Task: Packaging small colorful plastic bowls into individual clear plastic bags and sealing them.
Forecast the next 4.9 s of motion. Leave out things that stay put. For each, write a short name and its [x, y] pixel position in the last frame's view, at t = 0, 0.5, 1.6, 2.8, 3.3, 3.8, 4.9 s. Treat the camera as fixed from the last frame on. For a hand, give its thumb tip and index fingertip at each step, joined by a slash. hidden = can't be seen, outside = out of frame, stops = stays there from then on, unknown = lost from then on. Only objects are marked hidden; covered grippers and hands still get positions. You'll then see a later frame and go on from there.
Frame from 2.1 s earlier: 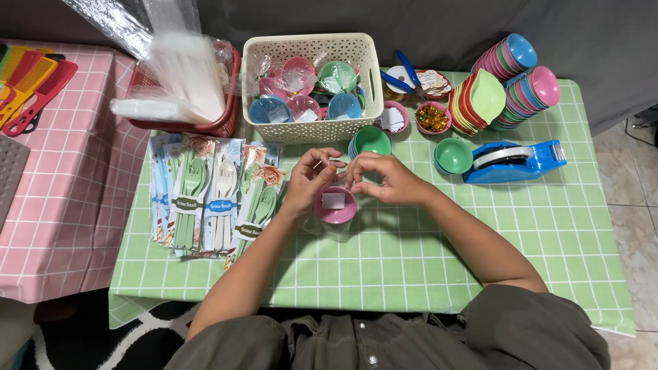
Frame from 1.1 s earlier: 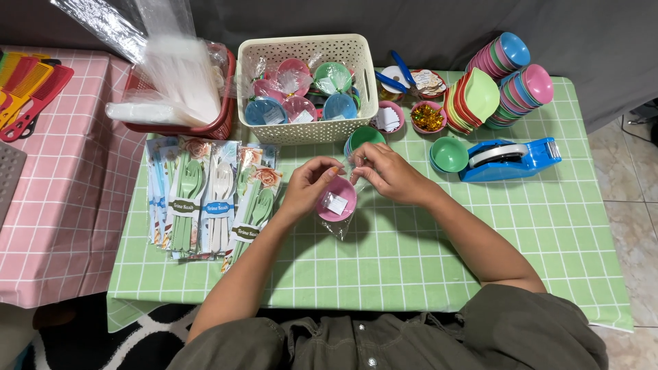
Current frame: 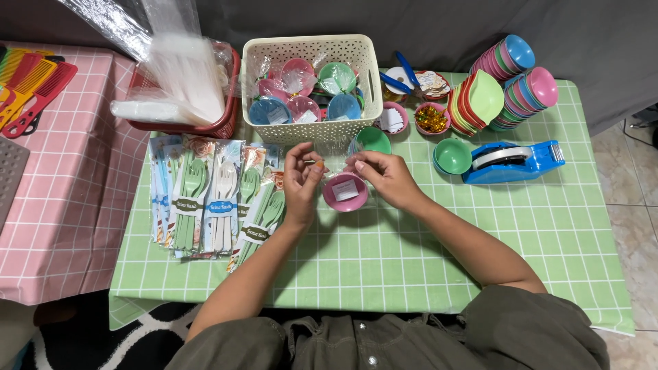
pink bowl in a clear plastic bag: [345, 192] [395, 177] [383, 212] [370, 241] [378, 222] stops
packet of green plastic cutlery: [260, 219] [261, 226] [283, 198] stops
left hand: [320, 161]/[309, 146] [346, 192]/[342, 186] [387, 220]/[368, 179] [373, 196]/[370, 186] [381, 196]/[374, 189] stops
right hand: [354, 161]/[346, 158] [406, 141]/[391, 143] [399, 185]/[385, 186] [371, 202]/[371, 221] [393, 187]/[378, 198] stops

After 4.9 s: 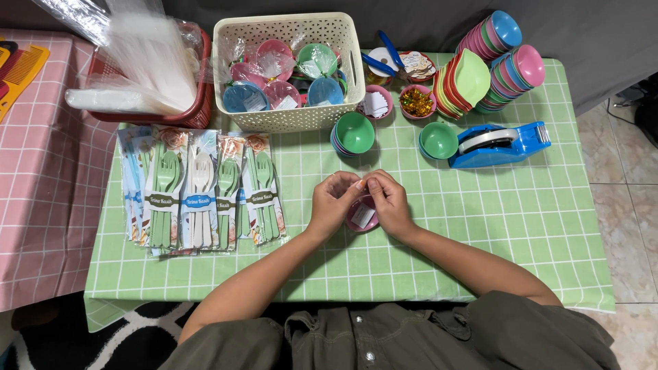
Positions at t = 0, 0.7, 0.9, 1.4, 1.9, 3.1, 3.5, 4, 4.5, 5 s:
pink bowl in a clear plastic bag: [361, 214] [357, 220] [357, 220] [365, 214] [365, 213] [368, 213] [365, 228] [358, 208] [358, 204] [357, 200]
left hand: [364, 184]/[361, 180] [355, 179]/[360, 179] [347, 173]/[350, 164] [360, 181]/[360, 177] [357, 176]/[358, 174] [365, 189]/[357, 167] [371, 197]/[377, 197] [354, 187]/[361, 187] [354, 182]/[358, 184] [353, 177]/[361, 177]
right hand: [371, 176]/[360, 187] [359, 187]/[357, 203] [362, 187]/[357, 201] [366, 182]/[366, 195] [362, 183]/[367, 197] [368, 184]/[353, 192] [360, 195]/[344, 190] [397, 165]/[394, 153] [429, 91]/[425, 95] [427, 90]/[427, 93]

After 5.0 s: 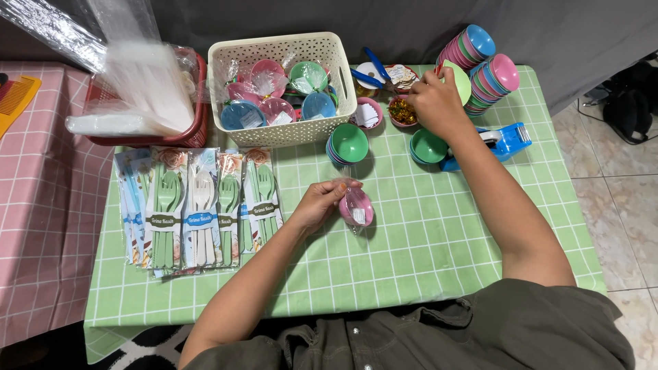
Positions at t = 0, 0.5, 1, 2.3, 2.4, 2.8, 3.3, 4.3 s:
pink bowl in a clear plastic bag: [356, 208] [354, 201] [352, 204] [348, 230] [347, 225] [343, 214] [345, 218] [347, 206]
gold twist tie: hidden [394, 123] [345, 181] [348, 204] [346, 200] [341, 194] [341, 194] [348, 183]
left hand: [350, 185]/[357, 185] [342, 180]/[349, 175] [341, 180]/[344, 176] [353, 211]/[349, 170] [354, 209]/[346, 165] [336, 192]/[340, 169] [338, 197]/[338, 176] [346, 189]/[347, 181]
right hand: [412, 100]/[413, 103] [394, 127]/[396, 116] [347, 182]/[348, 175] [348, 215]/[347, 204] [347, 209]/[348, 199] [345, 202]/[346, 194] [344, 199]/[344, 192] [348, 183]/[349, 177]

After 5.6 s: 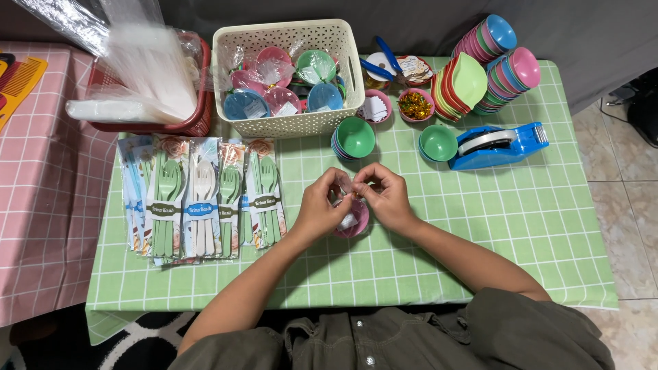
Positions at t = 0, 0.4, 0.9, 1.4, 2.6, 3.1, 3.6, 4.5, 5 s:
pink bowl in a clear plastic bag: [352, 218] [347, 211] [344, 213] [347, 213] [345, 208] [349, 210] [348, 206] [374, 190] [355, 70]
gold twist tie: [353, 193] [347, 185] [343, 186] [340, 184] [352, 185] [353, 184] [359, 182] hidden hidden
left hand: [352, 196]/[349, 186] [346, 180]/[344, 178] [342, 179]/[336, 180] [336, 175]/[333, 176] [348, 188]/[344, 178] [354, 189]/[352, 182] [355, 187]/[349, 172] [332, 170]/[333, 171] [330, 177]/[326, 172]
right hand: [354, 180]/[357, 182] [345, 190]/[351, 174] [339, 197]/[344, 189] [344, 191]/[345, 189] [349, 186]/[350, 179] [351, 179]/[352, 176] [359, 169]/[355, 168] [377, 169]/[385, 147] [376, 57]/[398, 27]

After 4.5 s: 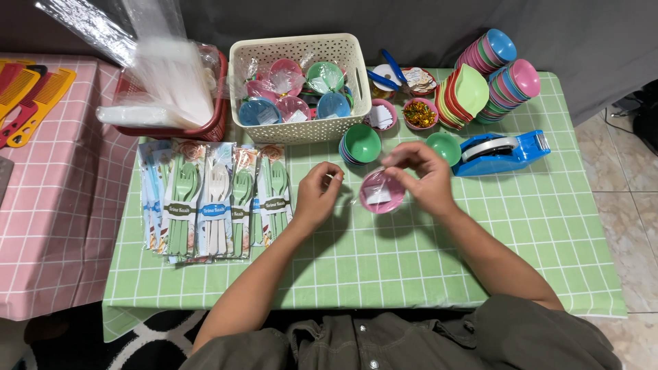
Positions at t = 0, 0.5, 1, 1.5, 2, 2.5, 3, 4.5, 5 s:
pink bowl in a clear plastic bag: [381, 191] [364, 78] [310, 62] stops
clear plastic bag: hidden hidden hidden hidden hidden hidden hidden [365, 238] [391, 231]
left hand: [341, 173]/[342, 174] [338, 180]/[335, 176] [340, 185]/[334, 178] [339, 186]/[335, 181] [336, 180]/[333, 176] [310, 170]/[310, 165] [177, 73]/[176, 56] [368, 197]/[363, 195] [375, 212]/[365, 204]
right hand: [384, 171]/[392, 150] [383, 67]/[404, 40] [359, 64]/[367, 29] [430, 153]/[431, 153] [424, 163]/[430, 165] [423, 167]/[429, 165] [419, 166]/[430, 166] [392, 188]/[388, 181] [385, 195]/[388, 193]

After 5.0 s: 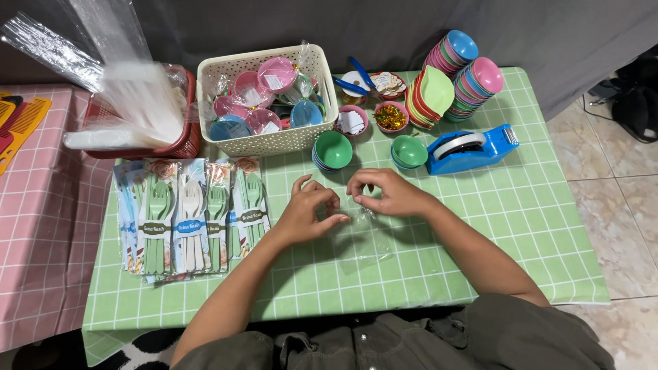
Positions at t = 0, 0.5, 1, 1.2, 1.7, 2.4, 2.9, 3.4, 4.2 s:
clear plastic bag: [362, 234] [360, 226] [358, 229] [360, 233] [360, 234] [336, 226] [330, 231] [343, 235] [350, 229]
small green plastic bowl: [409, 151] [405, 151] [405, 157] [400, 156] [341, 166] [344, 180] stops
left hand: [346, 216]/[336, 209] [338, 206]/[334, 208] [336, 203]/[336, 204] [335, 202]/[336, 203] [342, 208]/[342, 209] [329, 195]/[335, 191] [324, 189]/[318, 167] [332, 197]/[329, 168] [334, 196]/[328, 168]
right hand: [352, 199]/[355, 197] [407, 143]/[402, 136] [411, 147]/[416, 141] [415, 144]/[420, 141] [366, 166]/[368, 165] [362, 170]/[364, 172] [360, 175]/[351, 165] [355, 174]/[348, 167] [353, 195]/[361, 191]

